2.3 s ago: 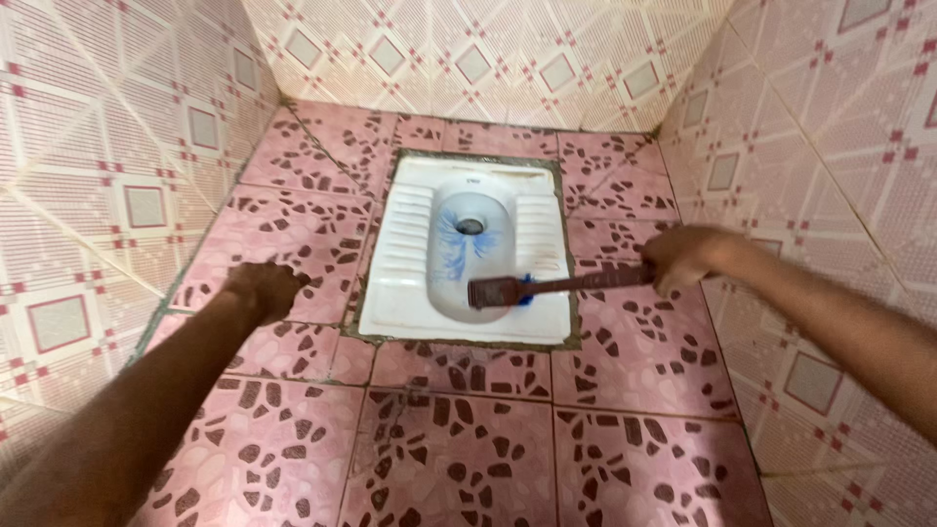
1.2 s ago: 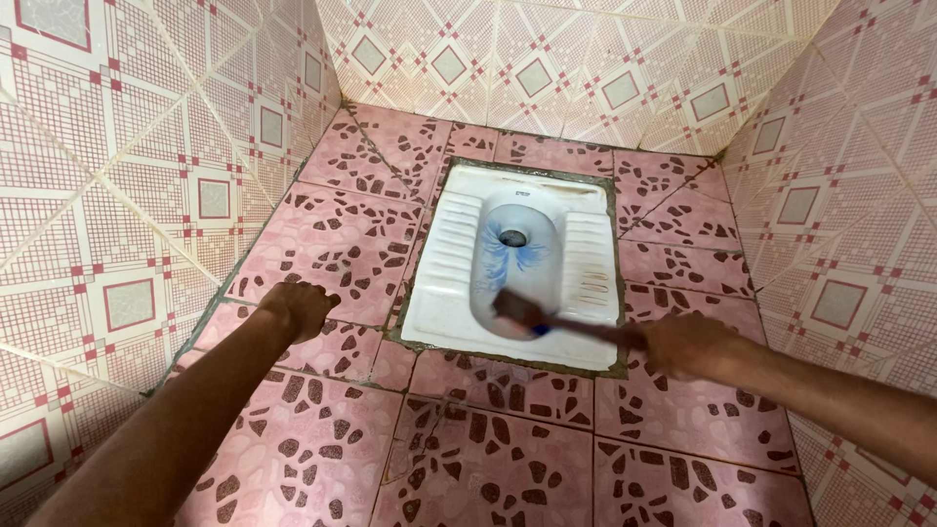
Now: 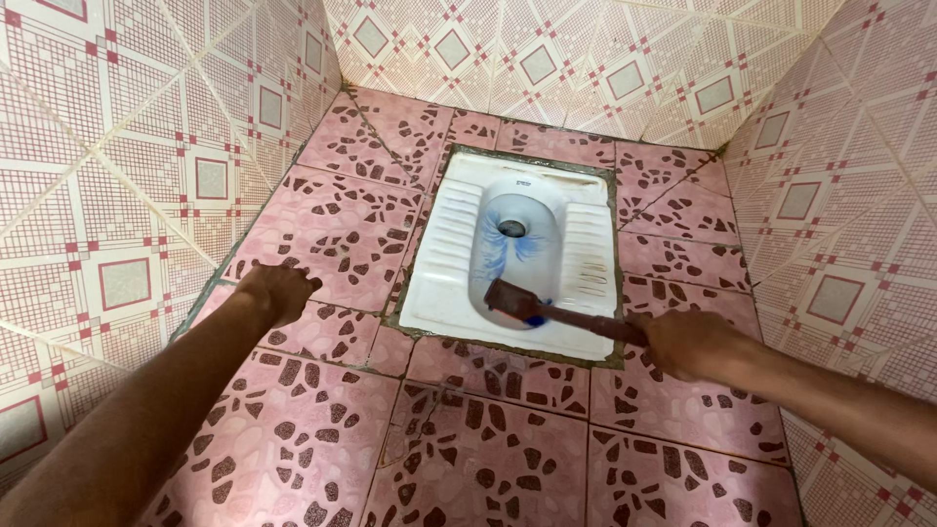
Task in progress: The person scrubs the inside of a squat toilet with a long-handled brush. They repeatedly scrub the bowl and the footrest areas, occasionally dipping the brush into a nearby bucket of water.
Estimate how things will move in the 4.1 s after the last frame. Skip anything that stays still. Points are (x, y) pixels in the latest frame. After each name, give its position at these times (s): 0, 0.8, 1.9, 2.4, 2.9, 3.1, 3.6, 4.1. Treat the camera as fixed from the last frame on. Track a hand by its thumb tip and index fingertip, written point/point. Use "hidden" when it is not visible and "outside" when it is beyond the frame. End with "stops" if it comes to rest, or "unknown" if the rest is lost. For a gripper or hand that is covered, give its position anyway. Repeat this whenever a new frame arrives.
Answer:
long-handled brown toilet brush with blue and orange bristles: (561, 315) (501, 290) (489, 251) (472, 280) (471, 274) (452, 272) (435, 252) (436, 214)
left hand: (294, 292)/(319, 278) (249, 264)/(265, 274) (263, 244)/(261, 211) (295, 273)/(291, 266) (498, 304)/(504, 329) (461, 318)/(455, 324) (425, 326)/(401, 308) (435, 263)/(416, 256)
right hand: (666, 345)/(635, 320) (569, 327)/(587, 337) (558, 294)/(564, 285) (544, 337)/(531, 294) (488, 327)/(488, 316) (501, 313)/(502, 310) (517, 321)/(510, 316) (534, 335)/(524, 315)

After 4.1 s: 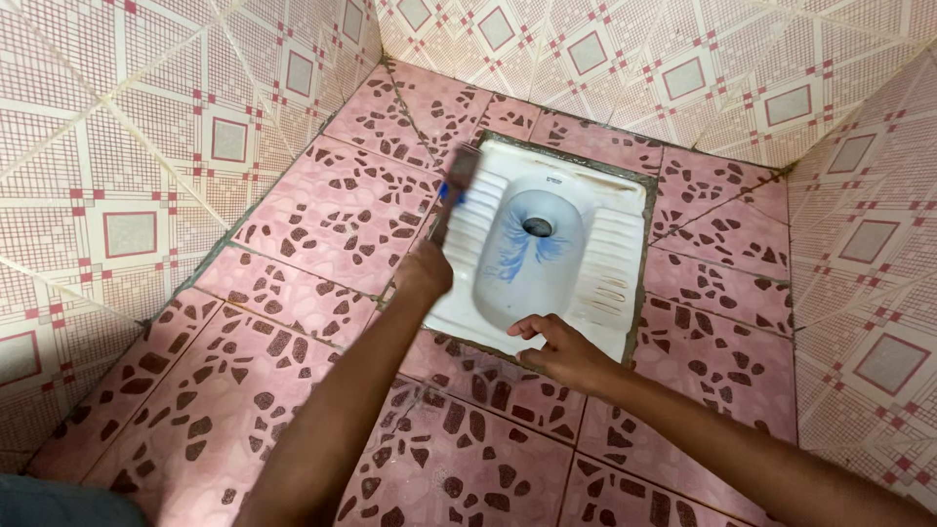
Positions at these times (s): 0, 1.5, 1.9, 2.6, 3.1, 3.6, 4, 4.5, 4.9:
long-handled brown toilet brush with blue and orange bristles: (447, 209) (435, 206) (441, 176) (441, 249) (468, 173) (442, 180) (438, 224) (425, 240) (443, 196)
left hand: (438, 261)/(421, 250) (431, 264)/(415, 271) (424, 218)/(418, 228) (441, 295)/(443, 307) (363, 273)/(363, 248) (282, 248)/(299, 237) (311, 253)/(318, 234) (301, 240)/(310, 231) (297, 247)/(303, 234)
right hand: (523, 358)/(518, 333) (575, 288)/(570, 308) (548, 310)/(540, 301) (448, 292)/(455, 295) (488, 229)/(497, 210) (457, 233)/(452, 177) (466, 312)/(470, 260) (444, 338)/(451, 293) (449, 266)/(467, 233)

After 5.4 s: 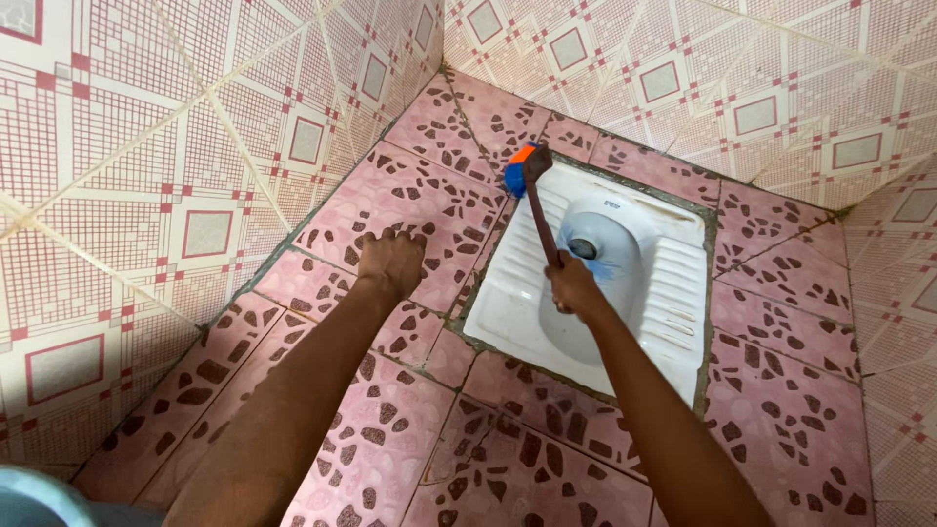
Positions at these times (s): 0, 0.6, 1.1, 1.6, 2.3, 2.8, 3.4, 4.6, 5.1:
long-handled brown toilet brush with blue and orange bristles: (539, 214) (547, 209) (527, 280) (517, 326) (526, 333) (544, 360) (552, 334) (559, 332) (543, 357)
left hand: (414, 267)/(412, 249) (405, 258)/(407, 251) (396, 257)/(408, 246) (401, 263)/(404, 254) (380, 278)/(386, 270) (387, 279)/(383, 277) (381, 281)/(382, 275) (407, 278)/(400, 260) (421, 282)/(391, 258)
right hand: (545, 270)/(547, 266) (554, 262)/(559, 254) (541, 363)/(563, 328) (547, 422)/(558, 385) (561, 420)/(559, 390) (610, 464)/(611, 407) (607, 433)/(613, 377) (624, 420)/(621, 368) (600, 449)/(602, 398)

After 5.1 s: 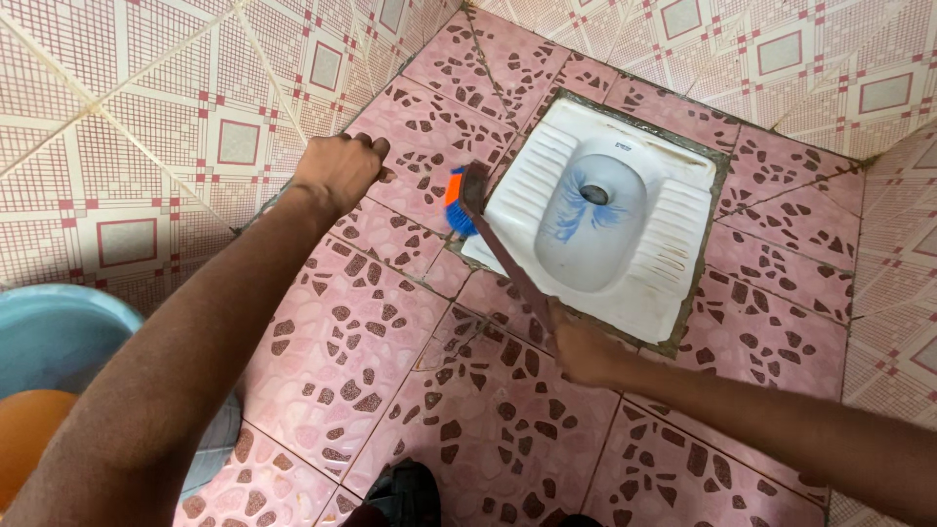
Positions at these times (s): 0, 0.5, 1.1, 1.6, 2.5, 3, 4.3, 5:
long-handled brown toilet brush with blue and orange bristles: (505, 258) (482, 259) (465, 229) (419, 232) (468, 202) (503, 251) (579, 224) (598, 272)
left hand: (391, 176)/(366, 153) (384, 179)/(360, 155) (213, 204)/(189, 206) (49, 370)/(46, 369) (361, 137)/(373, 144) (421, 137)/(418, 123) (462, 130)/(467, 121) (502, 163)/(504, 162)
right hand: (546, 338)/(557, 299) (517, 329)/(528, 294) (471, 253)/(473, 264) (421, 264)/(429, 269) (499, 248)/(503, 229) (551, 316)/(553, 297) (611, 271)/(614, 268) (631, 307)/(646, 324)

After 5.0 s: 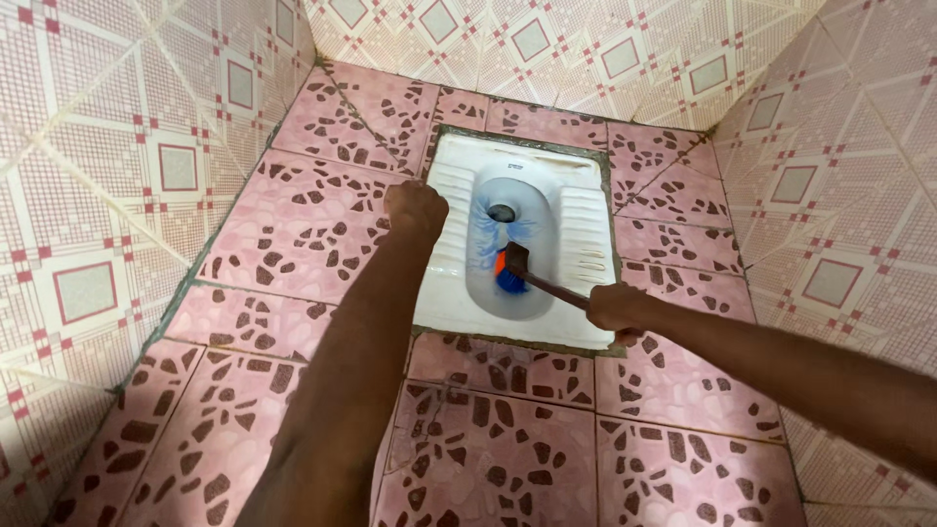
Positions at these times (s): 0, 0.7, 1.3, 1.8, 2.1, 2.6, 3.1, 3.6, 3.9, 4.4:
long-handled brown toilet brush with blue and orange bristles: (549, 287) (530, 244) (549, 236) (551, 243) (545, 249) (538, 228) (561, 263) (569, 278) (542, 229) (562, 243)
left hand: (428, 215)/(428, 212) (418, 231)/(421, 223) (420, 244)/(420, 232) (427, 241)/(429, 230) (430, 245)/(431, 231) (425, 245)/(428, 232) (423, 246)/(422, 231) stops
right hand: (591, 309)/(608, 319) (563, 271)/(578, 270) (585, 254)/(597, 262) (590, 254)/(607, 260) (594, 270)/(606, 277) (574, 250)/(585, 253) (620, 283)/(627, 285) (635, 297)/(641, 291) (570, 246)/(587, 255) (617, 247)/(631, 255)

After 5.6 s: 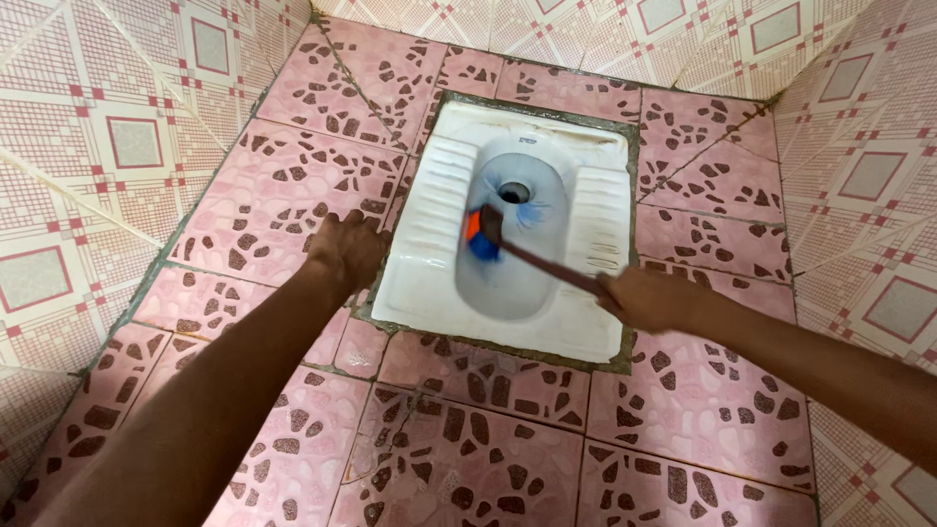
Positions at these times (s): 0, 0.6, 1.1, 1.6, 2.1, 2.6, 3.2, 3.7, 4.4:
long-handled brown toilet brush with blue and orange bristles: (539, 262) (526, 233) (516, 272) (528, 312) (509, 235) (522, 235) (517, 268) (525, 223) (523, 231)
left hand: (367, 258)/(375, 241) (365, 268)/(367, 236) (331, 248)/(339, 232) (249, 245)/(276, 222) (275, 228)/(293, 212) (286, 221)/(308, 208) (317, 238)/(320, 216) (322, 236)/(333, 220) (336, 231)/(334, 213)
right hand: (595, 298)/(611, 296) (556, 267)/(566, 275) (561, 317)/(577, 328) (590, 355)/(600, 368) (533, 276)/(545, 285) (546, 267)/(547, 277) (542, 300)/(549, 313) (541, 235)/(540, 248) (543, 253)/(551, 271)

